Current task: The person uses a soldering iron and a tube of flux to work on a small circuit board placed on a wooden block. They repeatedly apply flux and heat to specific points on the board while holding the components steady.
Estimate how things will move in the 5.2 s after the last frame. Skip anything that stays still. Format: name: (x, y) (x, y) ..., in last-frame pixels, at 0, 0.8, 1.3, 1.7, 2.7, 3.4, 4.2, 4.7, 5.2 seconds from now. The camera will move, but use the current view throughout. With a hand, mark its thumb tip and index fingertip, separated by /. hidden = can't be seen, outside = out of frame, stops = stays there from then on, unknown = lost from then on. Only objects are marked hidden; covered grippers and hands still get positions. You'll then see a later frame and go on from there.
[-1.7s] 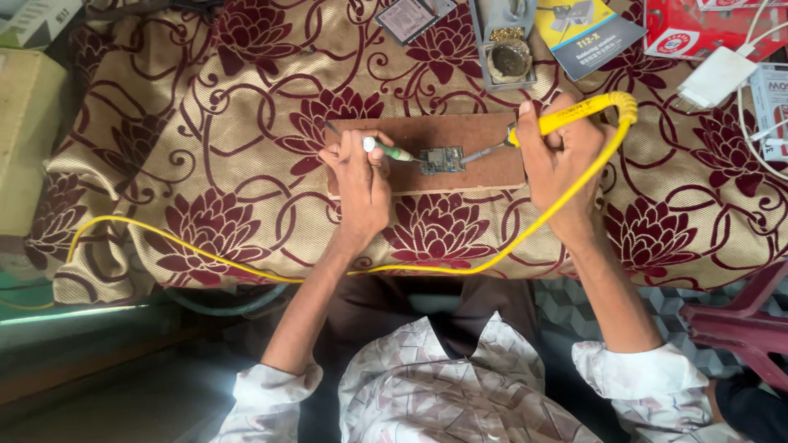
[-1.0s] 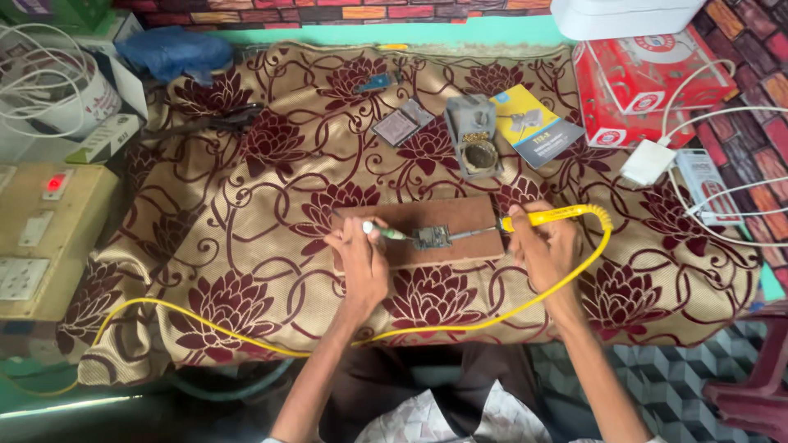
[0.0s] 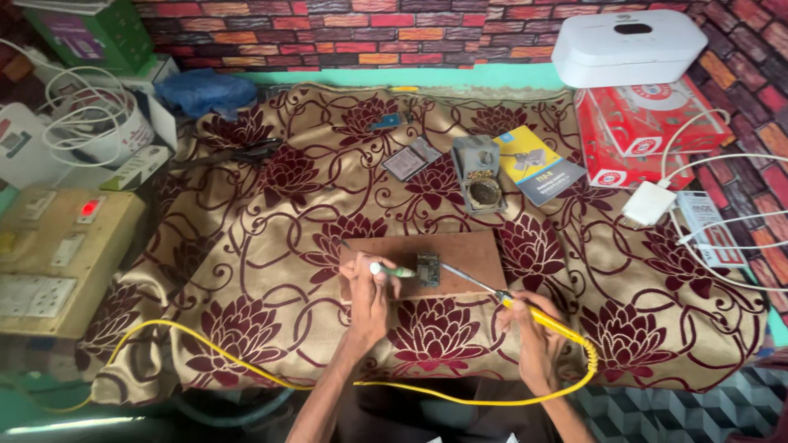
yellow soldering iron: (522, 309) (540, 262) (505, 221) (497, 225) (497, 220) (514, 213) (504, 266) (499, 273) (490, 268)
green flux tube with white cap: (389, 271) (377, 264) (365, 260) (359, 261) (360, 256) (366, 249) (360, 260) (373, 267) (377, 260)
left hand: (375, 252)/(399, 255) (367, 255)/(382, 249) (355, 250)/(369, 247) (349, 250)/(367, 249) (350, 247)/(370, 244) (357, 242)/(371, 240) (351, 256)/(366, 249) (365, 256)/(383, 253) (376, 251)/(383, 246)
right hand: (515, 296)/(513, 282) (528, 256)/(537, 243) (488, 204)/(498, 195) (482, 211)/(492, 200) (484, 213)/(491, 202) (520, 198)/(517, 194) (502, 273)/(499, 257) (512, 250)/(497, 256) (497, 243)/(489, 252)

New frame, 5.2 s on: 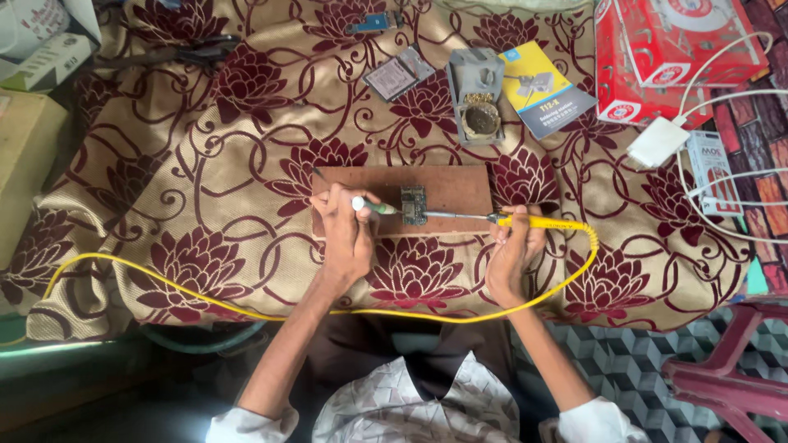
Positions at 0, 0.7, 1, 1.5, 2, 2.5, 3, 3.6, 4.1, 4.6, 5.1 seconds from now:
yellow soldering iron: (510, 221) (511, 218) (508, 217) (495, 223) (485, 192) (495, 212) (499, 228) (503, 220) (510, 223) (519, 229) (504, 220)
green flux tube with white cap: (372, 207) (373, 202) (371, 200) (360, 205) (359, 217) (360, 233) (368, 236) (378, 230) (384, 240) (386, 241) (384, 230)
small circuit board: (414, 206) (414, 206) (414, 206) (414, 206) (414, 206) (414, 206) (414, 206) (417, 213) (419, 215) (416, 216) (415, 222)
left hand: (373, 196)/(380, 190) (371, 188)/(380, 185) (372, 187)/(379, 182) (354, 190)/(370, 188) (355, 203)/(368, 195) (357, 218)/(372, 209) (372, 220)/(380, 213) (387, 218)/(392, 212) (396, 224)/(398, 216) (403, 228)/(399, 220) (399, 221)/(398, 213)
right hand: (522, 192)/(510, 203) (527, 192)/(517, 199) (522, 188)/(514, 195) (485, 202)/(488, 218) (462, 188)/(470, 207) (471, 205)/(479, 225) (471, 217)/(485, 231) (476, 204)/(483, 222) (501, 202)/(501, 219) (517, 207)/(509, 215) (500, 197)/(492, 188)

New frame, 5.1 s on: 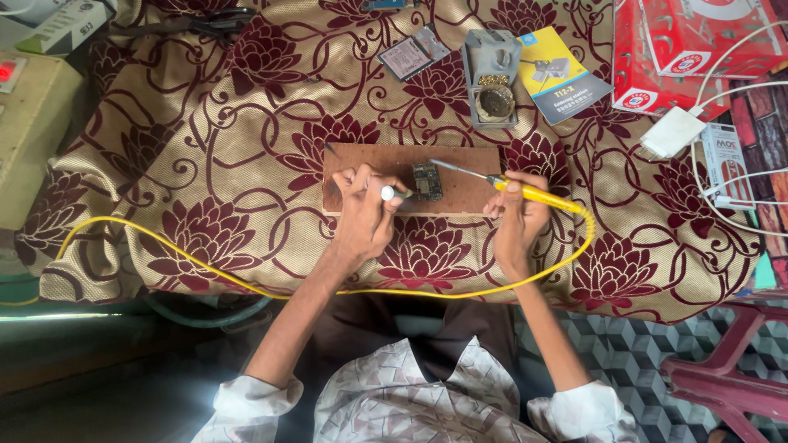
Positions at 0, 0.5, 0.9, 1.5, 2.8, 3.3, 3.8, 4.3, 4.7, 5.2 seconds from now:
yellow soldering iron: (515, 188) (514, 210) (529, 204) (530, 199) (537, 185) (535, 186) (531, 195) (503, 162) (498, 129) (507, 144)
green flux tube with white cap: (395, 193) (392, 202) (394, 200) (398, 195) (407, 181) (407, 181) (403, 184) (394, 192) (393, 195) (387, 196)
left hand: (410, 184)/(410, 177) (409, 190)/(408, 185) (409, 187)/(410, 181) (411, 183)/(412, 177) (417, 173)/(415, 168) (418, 171)/(418, 167) (415, 172)/(414, 168) (404, 184)/(404, 178) (401, 193)/(400, 183) (394, 195)/(397, 182)
right hand: (512, 164)/(505, 157) (508, 186)/(502, 188) (522, 188)/(529, 173) (533, 181)/(538, 180) (545, 166)/(533, 171) (543, 164)/(530, 174) (535, 172)/(532, 183) (482, 156)/(487, 171) (472, 129)/(481, 136) (486, 134)/(491, 158)

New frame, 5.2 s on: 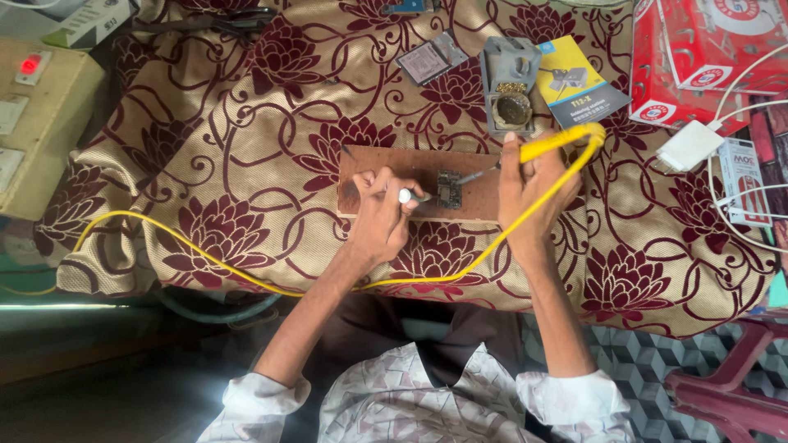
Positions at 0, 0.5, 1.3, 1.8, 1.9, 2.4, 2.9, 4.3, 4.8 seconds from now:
yellow soldering iron: (532, 150) (534, 155) (566, 200) (567, 205) (565, 202) (558, 205) (560, 205) (562, 202) (565, 196)
green flux tube with white cap: (411, 197) (414, 201) (415, 199) (424, 192) (424, 191) (425, 193) (426, 193) (425, 184) (436, 190)
small circuit board: (449, 191) (449, 191) (449, 191) (449, 191) (449, 191) (459, 190) (470, 190) (473, 186) (476, 182)
left hand: (417, 196)/(421, 184) (422, 195)/(423, 187) (422, 191)/(422, 182) (433, 185)/(431, 179) (434, 184)/(431, 179) (436, 185)/(433, 180) (437, 186)/(438, 178) (426, 168)/(445, 164) (439, 189)/(447, 174)
right hand: (510, 139)/(515, 163) (511, 145)/(521, 169) (568, 188)/(567, 184) (594, 178)/(568, 186) (583, 175)/(563, 182) (568, 177)/(557, 197) (569, 176)/(561, 201) (581, 173)/(562, 188) (581, 169)/(564, 183)

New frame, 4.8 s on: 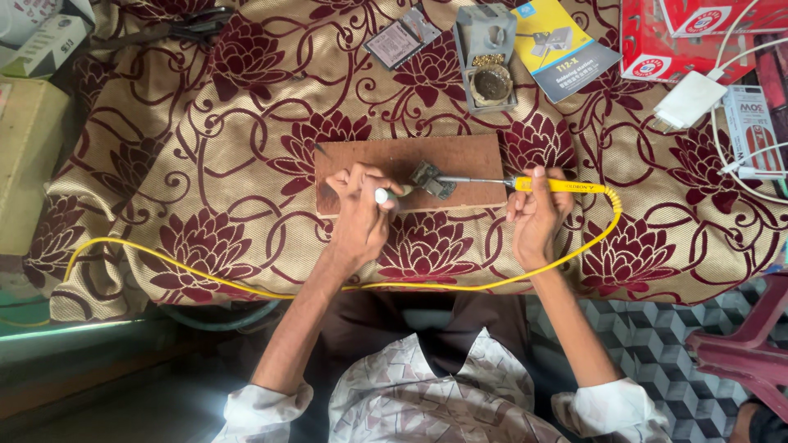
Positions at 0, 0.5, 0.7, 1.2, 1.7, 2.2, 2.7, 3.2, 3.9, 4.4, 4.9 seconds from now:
green flux tube with white cap: (392, 193) (378, 176) (385, 176) (384, 176) (388, 179) stops
left hand: (396, 192)/(400, 176) (379, 170)/(389, 158) (385, 176)/(395, 160) (381, 180)/(396, 162) (381, 186)/(398, 164) (391, 181)/(396, 163) stops
right hand: (543, 155)/(528, 170) (558, 155)/(544, 168) (566, 162)/(552, 171) (563, 153)/(548, 164) (574, 159)/(555, 171) (560, 152)/(546, 163) (556, 151)/(549, 161) (566, 151)/(553, 159) (566, 147)/(549, 161) (564, 147)/(551, 161) (555, 147)/(544, 164)

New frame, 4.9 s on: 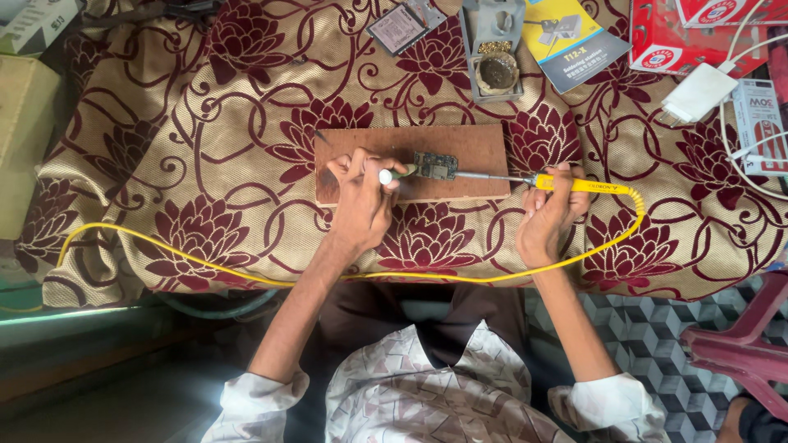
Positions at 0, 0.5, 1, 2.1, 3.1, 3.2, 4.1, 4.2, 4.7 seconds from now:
yellow soldering iron: (549, 182) (548, 185) (552, 188) (554, 188) (553, 186) (553, 187) (540, 173) (530, 166) (490, 163)
green flux tube with white cap: (396, 174) (396, 175) (391, 180) (389, 180) (396, 178) (395, 179) (385, 182) (385, 182) (383, 190)
left hand: (400, 178)/(405, 162) (398, 177)/(404, 162) (395, 177)/(404, 164) (395, 174)/(400, 163) (401, 171)/(404, 163) (400, 172)/(403, 163) (389, 173)/(394, 168) (389, 174)/(395, 168) (390, 185)/(396, 175)
right hand: (569, 149)/(556, 166) (565, 154)/(555, 168) (569, 153)/(557, 173) (583, 153)/(562, 172) (569, 153)/(562, 175) (567, 153)/(561, 175) (524, 151)/(527, 175) (509, 150)/(518, 179) (461, 163)/(470, 157)

